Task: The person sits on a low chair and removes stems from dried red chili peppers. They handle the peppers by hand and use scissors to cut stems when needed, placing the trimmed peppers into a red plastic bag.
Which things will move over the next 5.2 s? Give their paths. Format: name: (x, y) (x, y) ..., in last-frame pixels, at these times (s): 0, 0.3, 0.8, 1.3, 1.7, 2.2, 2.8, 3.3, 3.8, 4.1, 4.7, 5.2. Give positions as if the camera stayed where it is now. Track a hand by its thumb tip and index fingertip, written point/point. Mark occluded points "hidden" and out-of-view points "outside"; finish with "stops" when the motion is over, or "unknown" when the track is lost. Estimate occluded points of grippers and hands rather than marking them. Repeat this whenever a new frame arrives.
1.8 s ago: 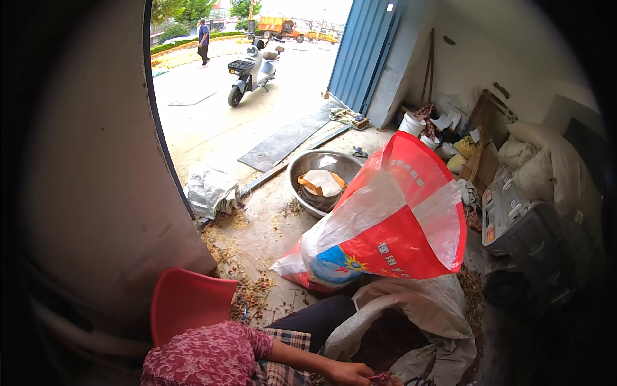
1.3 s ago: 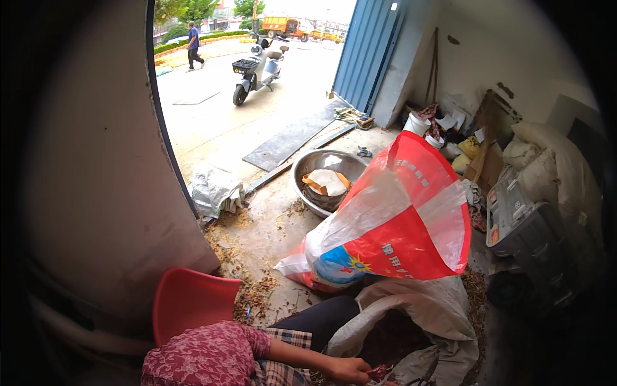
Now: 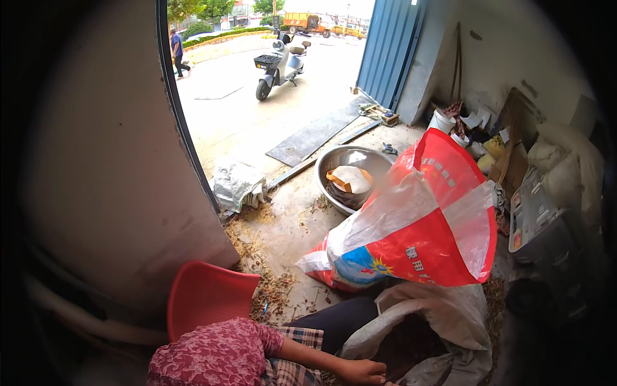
bunch of dried red chili peppers: hidden hidden outside (384, 385) outside (376, 384) outside (378, 363) (370, 375) (371, 381) outside (488, 206)
left hand: (383, 383)/(376, 380) outside outside outside outside outside outside/(393, 377) (390, 351)/(392, 354) (364, 385)/(370, 374) outside outside (487, 227)/(497, 204)
right hand: (390, 382)/outside (394, 384)/outside (395, 385)/outside outside outside outside/(370, 385) outside/(390, 385) (354, 381)/(364, 376) outside/(378, 382) outside outside (347, 381)/(347, 377)

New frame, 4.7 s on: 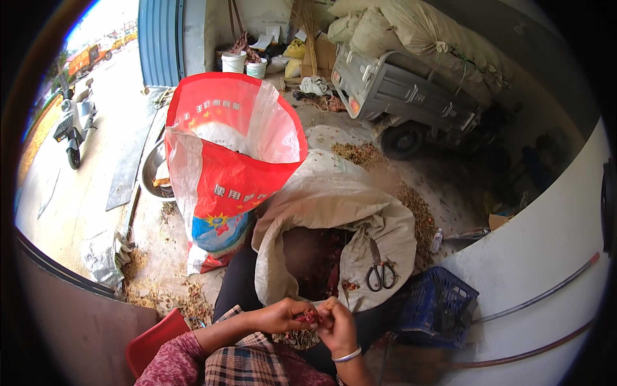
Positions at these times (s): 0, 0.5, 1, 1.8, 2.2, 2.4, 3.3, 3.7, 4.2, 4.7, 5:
bunch of dried red chili peppers: (308, 317) (231, 102) hidden hidden hidden hidden hidden hidden hidden hidden hidden
few dried red chili peppers: hidden hidden hidden (337, 265) (321, 280) (322, 289) (310, 292) (302, 300) (315, 306) (305, 304) (316, 297)
left hand: (312, 327)/(315, 319) (247, 117)/(239, 92) (268, 239)/(271, 226) (289, 283)/(291, 278) (297, 282)/(299, 262) (309, 292)/(313, 275) (292, 288)/(301, 286) (289, 286)/(297, 288) (312, 310)/(318, 287) (302, 287)/(310, 282) (305, 288)/(315, 286)
right hand: (336, 299)/(332, 306) (298, 324)/(296, 322) (312, 272)/(324, 256) (338, 259)/(341, 256) (330, 279)/(328, 272) (324, 292)/(321, 283) (340, 285)/(335, 284) (308, 302)/(312, 298) (318, 300)/(315, 300) (296, 308)/(303, 304) (301, 308)/(304, 304)

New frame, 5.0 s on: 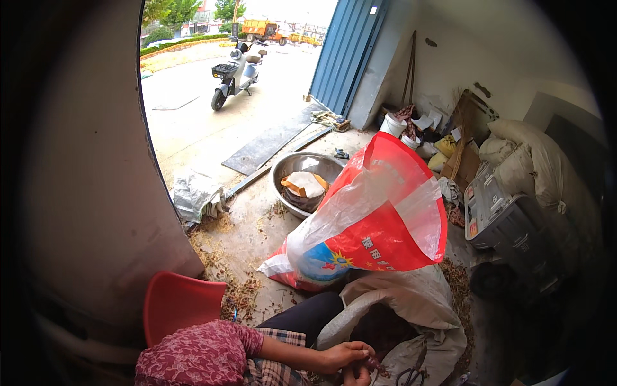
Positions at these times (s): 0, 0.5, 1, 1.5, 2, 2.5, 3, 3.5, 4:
few dried red chili peppers: (366, 364) (365, 361) (361, 374) hidden hidden hidden (356, 374) stops
left hand: (367, 352)/(374, 355) (368, 348)/(375, 350) (360, 372)/(358, 367) (360, 373)/(352, 369) (366, 373)/(355, 374) (364, 364)/(348, 370) (354, 377)/(355, 379) (347, 385)/(346, 380) (348, 383)/(350, 379)
right hand: (347, 364)/(350, 363) (353, 365)/(355, 362) (355, 373)/(356, 372) (355, 376)/(354, 373) (358, 377)/(356, 374) outside (369, 372)/(362, 369) (360, 373)/(357, 376) (371, 372)/(363, 376)

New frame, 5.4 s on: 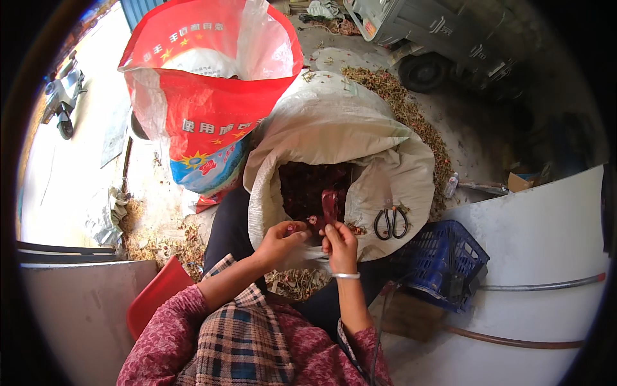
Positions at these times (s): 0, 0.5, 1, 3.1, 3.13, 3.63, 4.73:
few dried red chili peppers: (294, 231) (280, 245) hidden hidden hidden hidden hidden
dried red chili pepper: (330, 207) (306, 241) (301, 274) hidden hidden hidden hidden
dried red chili pepper: hidden hidden hidden (327, 208) (328, 209) (312, 223) (276, 247)
left hand: (303, 233)/(305, 229) (294, 244)/(294, 236) (307, 273)/(302, 260) (280, 217)/(287, 202) (287, 223)/(296, 203) (319, 232)/(319, 223) (292, 249)/(281, 257)
right hand: (328, 226)/(325, 223) (308, 260)/(308, 254) (300, 265)/(304, 263) (326, 210)/(328, 220) (327, 211)/(329, 221) (346, 231)/(342, 234) (336, 246)/(340, 239)

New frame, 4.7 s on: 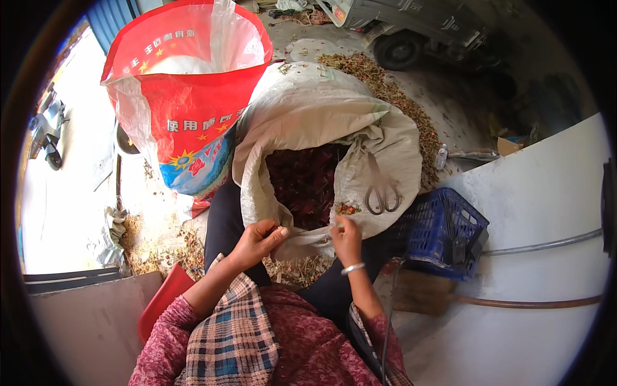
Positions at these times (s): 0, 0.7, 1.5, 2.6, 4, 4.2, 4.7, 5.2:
dried red chili pepper: (273, 233) (282, 232) (268, 213) hidden hidden hidden hidden (272, 222)
dried red chili pepper: hidden hidden (299, 193) (290, 233) hidden hidden hidden hidden
left hand: (289, 232)/(279, 242) (294, 238)/(284, 236) (278, 217)/(280, 200) (292, 243)/(288, 231) (297, 262)/(296, 250) (302, 255)/(299, 246) (287, 245)/(284, 235) (286, 227)/(280, 223)
right hand: (333, 227)/(336, 220) (307, 242)/(313, 225) (303, 193)/(301, 195) (298, 226)/(303, 234) (291, 242)/(298, 239) (306, 226)/(310, 229) (289, 237)/(294, 231) (304, 192)/(308, 190)

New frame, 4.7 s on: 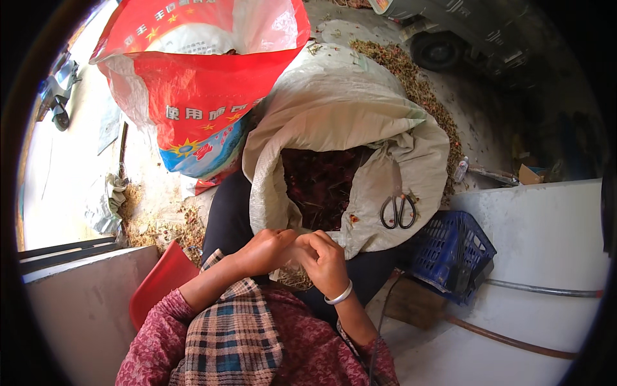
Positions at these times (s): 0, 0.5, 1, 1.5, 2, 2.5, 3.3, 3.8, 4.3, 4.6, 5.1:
dried red chili pepper: hidden hidden (325, 201) (302, 253) (315, 266) (305, 258) (306, 253) (305, 249) (301, 244) (294, 235) (302, 240)
left hand: (292, 254)/(290, 243) (293, 232)/(286, 225) (301, 222)/(298, 212) (312, 266)/(311, 254) (307, 284)/(314, 273) (306, 269)/(310, 250) (306, 261)/(305, 242) (299, 257)/(302, 238) (300, 255)/(298, 234) (302, 247)/(293, 227) (298, 242)/(297, 224)
right hand: (296, 249)/(301, 244) (316, 191)/(322, 188) (335, 193)/(331, 191) (320, 244)/(323, 248) (335, 244)/(325, 255) (320, 272)/(323, 264) (296, 276)/(303, 273) (297, 267)/(303, 265) (297, 265)/(301, 263) (306, 267)/(306, 264) (305, 260)/(308, 256)

